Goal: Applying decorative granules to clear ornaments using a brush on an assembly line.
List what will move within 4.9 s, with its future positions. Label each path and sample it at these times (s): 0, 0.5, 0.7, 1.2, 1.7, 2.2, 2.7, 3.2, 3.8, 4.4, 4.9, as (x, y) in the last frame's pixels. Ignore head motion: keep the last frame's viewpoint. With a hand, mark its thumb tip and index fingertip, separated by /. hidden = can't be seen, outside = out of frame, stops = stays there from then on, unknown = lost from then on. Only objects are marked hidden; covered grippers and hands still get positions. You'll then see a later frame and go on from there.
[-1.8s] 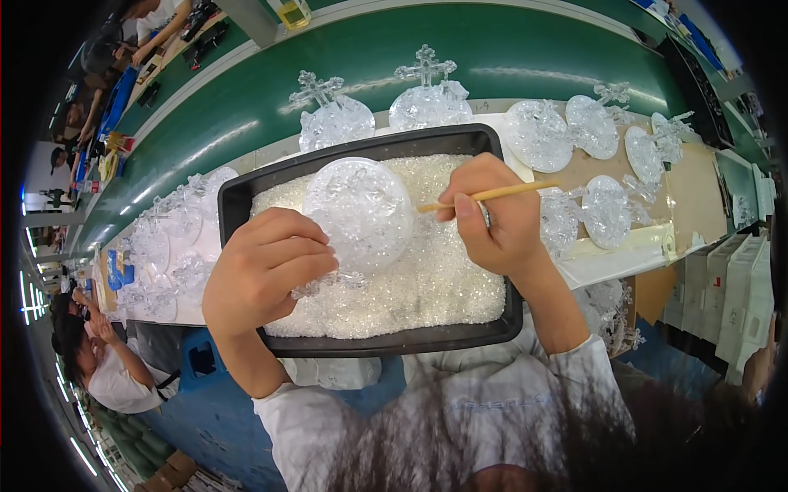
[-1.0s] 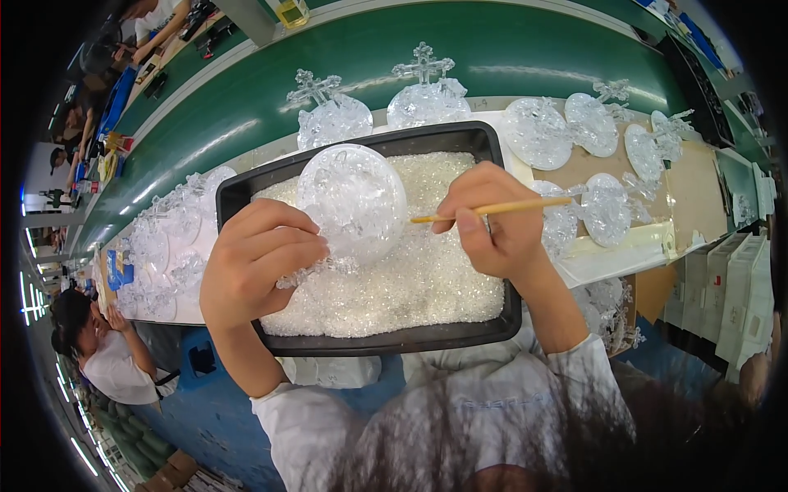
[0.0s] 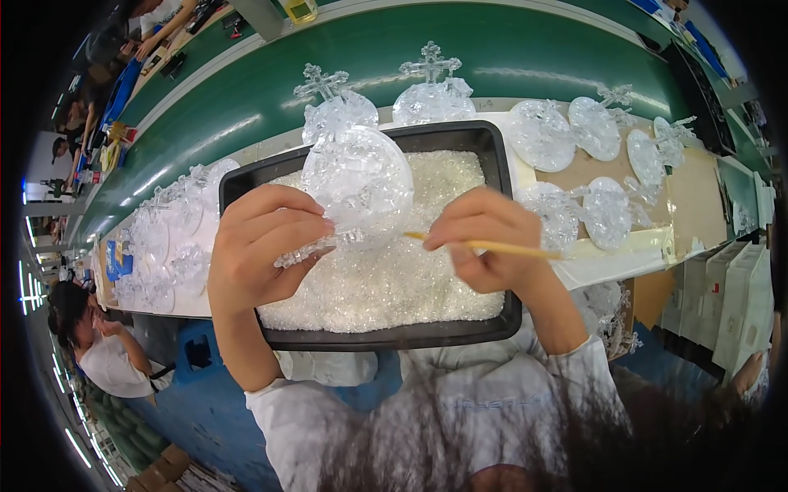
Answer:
wooden-handled brush: (485, 245) (495, 228) (494, 235) (490, 231) (495, 239) (455, 194) (461, 199) (485, 245) (479, 266) (506, 279) (445, 179)
clear cross ornament with round base: (355, 194) (350, 189) (351, 184) (350, 184) (345, 182) (356, 183) (359, 179) (342, 177) (330, 181) (325, 191) (376, 237)
left hand: (322, 249)/(326, 227) (326, 226)/(317, 213) (328, 219)/(315, 208) (337, 210)/(324, 195) (333, 205)/(319, 194) (343, 222)/(328, 216) (351, 231)/(340, 229) (314, 203)/(304, 191) (308, 196)/(300, 180) (340, 213)/(336, 204) (373, 310)/(385, 291)
right hand: (454, 229)/(442, 228) (457, 228)/(444, 223) (451, 234)/(436, 230) (470, 225)/(453, 217) (473, 221)/(456, 215) (437, 202)/(435, 196) (437, 207)/(437, 205) (466, 227)/(460, 220) (456, 255)/(447, 253) (478, 287)/(473, 274) (417, 177)/(400, 167)

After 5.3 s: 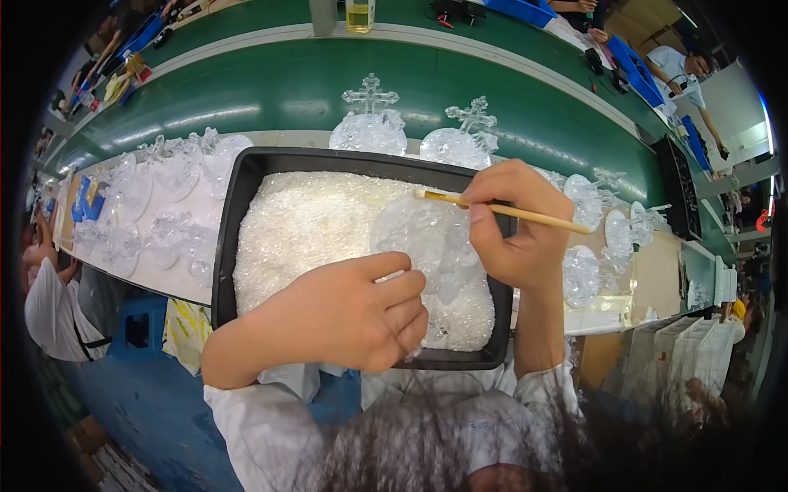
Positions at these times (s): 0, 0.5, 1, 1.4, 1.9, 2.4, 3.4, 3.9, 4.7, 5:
wooden-handled brush: (502, 210) (547, 223) (545, 231) (541, 237) (619, 349) (611, 389) (614, 368) (618, 382) (613, 343) (592, 347)
clear cross ornament with round base: (425, 248) (425, 247) (425, 247) (413, 240) (560, 243) (647, 298) stops
left hand: (375, 330)/(394, 311) (376, 327)/(397, 310) (377, 321)/(396, 308) (362, 317)/(386, 298) (523, 267)/(550, 263) (642, 304)/(641, 295) (623, 204)/(624, 202) (650, 210)/(649, 207) (251, 337)/(249, 325) (264, 352)/(261, 340)
right hand: (477, 204)/(472, 196) (518, 215)/(514, 208) (524, 225)/(522, 218) (520, 233)/(514, 226) (614, 331)/(616, 330) (617, 385)/(617, 388) (620, 362)/(623, 355) (624, 377)/(625, 370) (624, 340)/(602, 328) (606, 352)/(582, 341)

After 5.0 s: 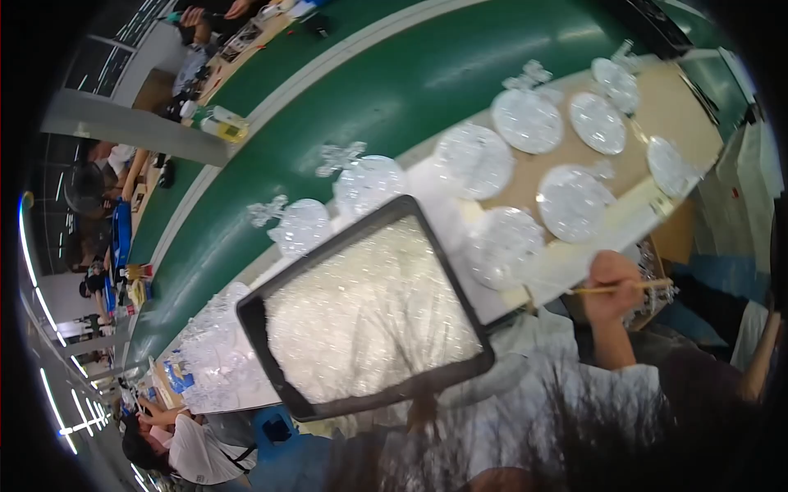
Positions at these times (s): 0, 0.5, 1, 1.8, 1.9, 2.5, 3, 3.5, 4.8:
wooden-handled brush: (619, 287) (585, 344) (338, 120) hidden hidden (701, 100) (683, 149) (560, 313) (459, 304)
clear cross ornament with round base: (299, 226) (299, 226) (299, 226) (246, 144) (270, 91) (648, 193) (638, 192) stops
clear cross ornament with round base: (368, 183) (368, 183) (368, 183) outside (685, 24) (682, 120) (688, 134) stops
clear cross ornament with round base: (230, 313) (230, 313) (230, 313) (230, 313) (230, 313) (230, 313) (230, 313) (230, 313) (326, 330)
left hand: (356, 402)/(349, 395) (399, 389)/(396, 381) (263, 317)/(244, 291) (206, 145)/(201, 148) (234, 76)/(228, 81) (650, 155)/(643, 149) (639, 152)/(638, 147) (207, 291)/(191, 287) (276, 297)/(280, 304)
right hand: (635, 289)/(606, 282) (604, 354)/(566, 347) (348, 152)/(324, 130) unknown

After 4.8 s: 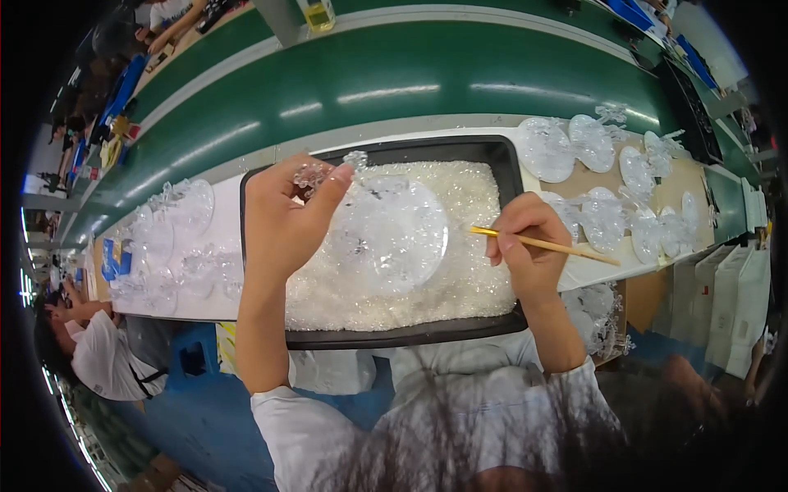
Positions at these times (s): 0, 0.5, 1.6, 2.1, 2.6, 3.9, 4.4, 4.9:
wooden-handled brush: (542, 244) (531, 239) (524, 246) (523, 258) (526, 261) (469, 168) (480, 169) (468, 173)
clear cross ornament with round base: (388, 228) (396, 244) (401, 243) (402, 238) (407, 228) (398, 256) (401, 256) (403, 263)
left hand: (341, 170)/(333, 183) (361, 186)/(351, 199) (371, 205)/(361, 202) (382, 223)/(370, 204) (385, 230)/(370, 204) (385, 304)/(387, 267) (389, 292)/(386, 261) (390, 297)/(384, 267)
right hand: (498, 234)/(507, 230) (503, 232)/(511, 227) (485, 242)/(488, 233) (487, 251)/(486, 248) (496, 258)/(492, 237) (451, 167)/(456, 212) (458, 167)/(463, 211) (450, 170)/(457, 214)

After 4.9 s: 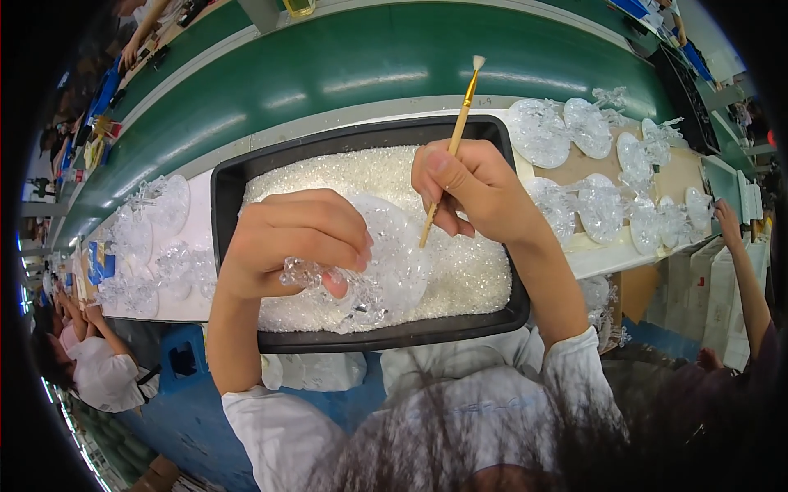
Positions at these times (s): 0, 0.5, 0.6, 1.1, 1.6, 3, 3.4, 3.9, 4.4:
wooden-handled brush: (452, 153) (425, 170) (432, 166) (452, 140) (456, 144) (472, 163) (476, 169) (490, 172) (486, 182)
clear cross ornament with round base: (376, 257) (383, 264) (379, 254) (367, 256) (373, 258) (357, 210) (350, 201) (343, 193) (345, 185)
left hand: (361, 297)/(355, 262) (365, 308)/(356, 271) (357, 301)/(349, 263) (344, 293)/(350, 254) (345, 278)/(346, 251) (315, 218)/(312, 188) (302, 198)/(304, 172) (299, 183)/(299, 159) (293, 167)/(298, 145)
right hand: (431, 149)/(440, 199) (406, 164)/(425, 212) (406, 166)/(423, 214) (430, 135)/(430, 186) (435, 141)/(436, 193) (439, 172)/(434, 210) (439, 179)/(431, 207) (451, 184)/(437, 208) (449, 189)/(435, 204)

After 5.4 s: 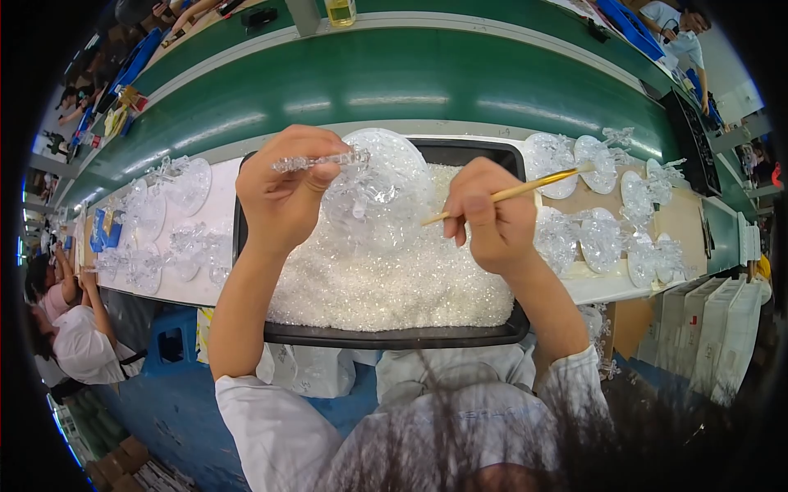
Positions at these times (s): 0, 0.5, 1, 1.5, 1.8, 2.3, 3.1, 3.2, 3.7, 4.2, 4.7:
wooden-handled brush: (506, 194) (512, 198) (519, 194) (491, 220) (510, 218) (509, 228) (483, 247) (507, 236) (495, 243) (472, 261) (437, 287)
left hand: (339, 163)/(341, 148) (338, 166)/(339, 149) (334, 160)/(335, 148) (331, 153)/(331, 145) (328, 146)/(329, 140) (322, 140)/(325, 134) (322, 133)/(327, 129) (319, 132)/(324, 128) (312, 130)/(324, 127) (320, 127)/(327, 129) (323, 124)/(334, 128)
right hand: (482, 191)/(462, 210) (484, 195)/(464, 210) (487, 192)/(464, 209) (459, 222)/(443, 228) (472, 222)/(453, 223) (460, 225)/(449, 234) (445, 249)/(438, 240) (471, 236)/(454, 232) (453, 243)/(442, 238) (417, 263)/(417, 253) (396, 278)/(399, 268)

